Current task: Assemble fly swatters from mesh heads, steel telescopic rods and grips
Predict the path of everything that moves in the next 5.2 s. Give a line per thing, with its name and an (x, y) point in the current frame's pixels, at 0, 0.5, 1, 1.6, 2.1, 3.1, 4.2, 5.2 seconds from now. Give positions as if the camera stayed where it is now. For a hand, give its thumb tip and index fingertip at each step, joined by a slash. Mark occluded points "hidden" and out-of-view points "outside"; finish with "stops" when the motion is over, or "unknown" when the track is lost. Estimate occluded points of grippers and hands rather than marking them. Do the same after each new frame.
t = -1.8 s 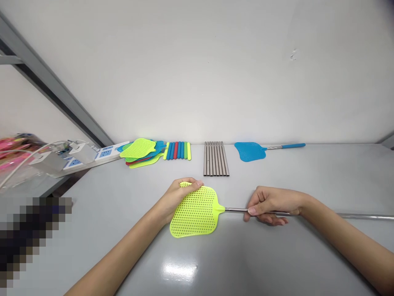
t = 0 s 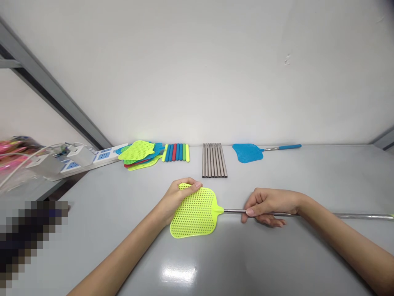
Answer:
neon yellow fly swatter with steel telescopic rod: (238, 211) (238, 211) (239, 205) (238, 205) (240, 209) (237, 209) (236, 218) (244, 219)
left hand: (201, 184)/(199, 189) (201, 184)/(200, 189) (195, 181)/(194, 185) (197, 182)/(194, 188) (199, 184)/(196, 191) (201, 185)/(197, 193) (209, 191)/(205, 199) (207, 189)/(206, 194)
right hand: (248, 215)/(244, 224) (248, 214)/(243, 221) (256, 209)/(265, 218) (251, 207)/(260, 220) (249, 209)/(259, 222) (244, 210)/(248, 221) (239, 222)/(246, 234) (238, 213)/(236, 229)

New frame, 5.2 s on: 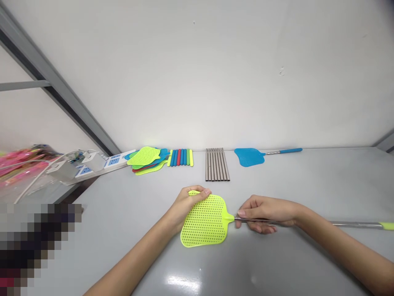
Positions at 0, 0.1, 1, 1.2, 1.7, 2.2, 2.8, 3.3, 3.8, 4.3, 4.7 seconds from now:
neon yellow fly swatter with steel telescopic rod: (246, 220) (246, 219) (243, 205) (243, 204) (244, 204) (245, 208) (245, 208) (245, 209) (245, 207) (245, 204) (245, 203)
left hand: (210, 190)/(209, 196) (209, 189)/(208, 195) (187, 179)/(183, 182) (187, 180)/(184, 181) (214, 199)/(212, 198) (220, 211)/(217, 205) (219, 209)/(218, 190) (217, 201)/(217, 193) (223, 200)/(226, 200) (229, 188)/(229, 193) (238, 191)/(237, 193)
right hand: (240, 214)/(239, 230) (241, 211)/(238, 227) (257, 207)/(261, 216) (256, 205)/(261, 215) (256, 207)/(261, 217) (256, 210)/(260, 217) (255, 210)/(259, 214) (255, 210)/(259, 214) (254, 208)/(257, 213) stops

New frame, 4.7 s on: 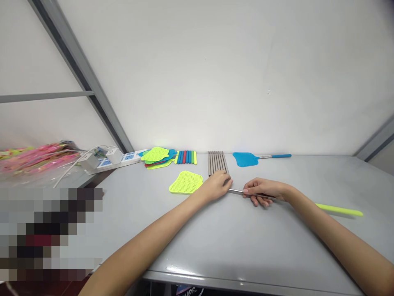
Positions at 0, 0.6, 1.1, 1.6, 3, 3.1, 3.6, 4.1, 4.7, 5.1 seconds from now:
neon yellow fly swatter with steel telescopic rod: (239, 192) (239, 192) (240, 192) (240, 192) (238, 192) (238, 192) (239, 193) (239, 196) (238, 198) (239, 200)
left hand: (233, 181)/(233, 184) (237, 191)/(233, 190) (243, 188)/(240, 183) (240, 187)/(237, 179) (231, 178)/(231, 171) (231, 178)/(232, 170) (229, 176)/(236, 166) (237, 199)/(232, 203) (232, 200)/(227, 204) (232, 203)/(230, 206)

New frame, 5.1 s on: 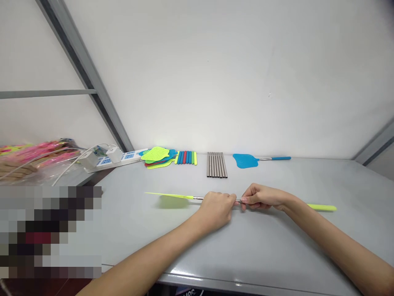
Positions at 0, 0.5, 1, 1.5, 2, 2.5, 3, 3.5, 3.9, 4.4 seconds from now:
left hand: (232, 204)/(230, 207) (232, 211)/(235, 211) (239, 202)/(228, 206) (224, 183)/(221, 185) (221, 178)/(223, 179) (222, 176)/(218, 168) (212, 166)/(214, 168) (216, 169)/(219, 168) (234, 198)/(228, 203) (237, 204)/(232, 208)
right hand: (242, 201)/(246, 212) (242, 205)/(247, 216) (247, 201)/(249, 212) (254, 199)/(258, 206) (252, 200)/(258, 207) (251, 199)/(258, 206) (252, 200)/(258, 206) (252, 200)/(259, 207) (249, 195)/(254, 205) (249, 200)/(260, 212)

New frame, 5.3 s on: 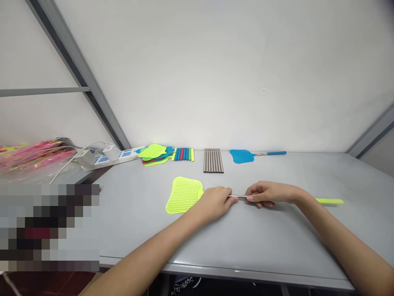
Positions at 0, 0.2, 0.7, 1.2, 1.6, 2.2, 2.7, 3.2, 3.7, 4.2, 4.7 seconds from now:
left hand: (238, 198)/(229, 203) (230, 193)/(219, 199) (226, 189)/(214, 198) (226, 190)/(215, 198) (227, 190)/(216, 198) (230, 193)/(218, 199) (234, 197)/(222, 202) (235, 198)/(223, 203) (236, 197)/(224, 202) (231, 188)/(218, 198) (232, 191)/(219, 199)
right hand: (249, 199)/(255, 206) (257, 197)/(264, 201) (260, 190)/(270, 197) (260, 191)/(273, 199) (258, 192)/(272, 199) (254, 194)/(268, 202) (253, 195)/(264, 205) (249, 191)/(257, 204) (252, 186)/(257, 197) (258, 182)/(261, 193) (254, 191)/(261, 199)

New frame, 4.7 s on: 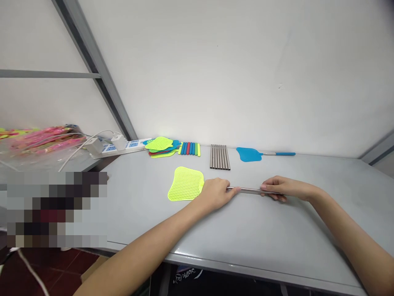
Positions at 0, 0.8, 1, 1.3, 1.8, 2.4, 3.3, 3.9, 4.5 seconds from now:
neon yellow fly swatter with steel telescopic rod: (246, 190) (248, 192) (249, 193) (249, 194) (250, 198) (246, 194) (254, 194) (254, 200) (252, 206)
left hand: (241, 188)/(226, 196) (243, 191)/(231, 195) (244, 190)/(232, 196) (246, 193)/(232, 198) (253, 202)/(244, 204) (251, 195)/(233, 199) (242, 193)/(230, 200) (246, 201)/(239, 206) (250, 209)/(243, 213)
right hand: (263, 190)/(269, 198) (257, 194)/(262, 201) (258, 194)/(262, 201) (254, 195)/(257, 203) (251, 200)/(263, 209) (252, 195)/(259, 205) (267, 197)/(275, 207) (262, 202)/(270, 214) (256, 209)/(263, 220)

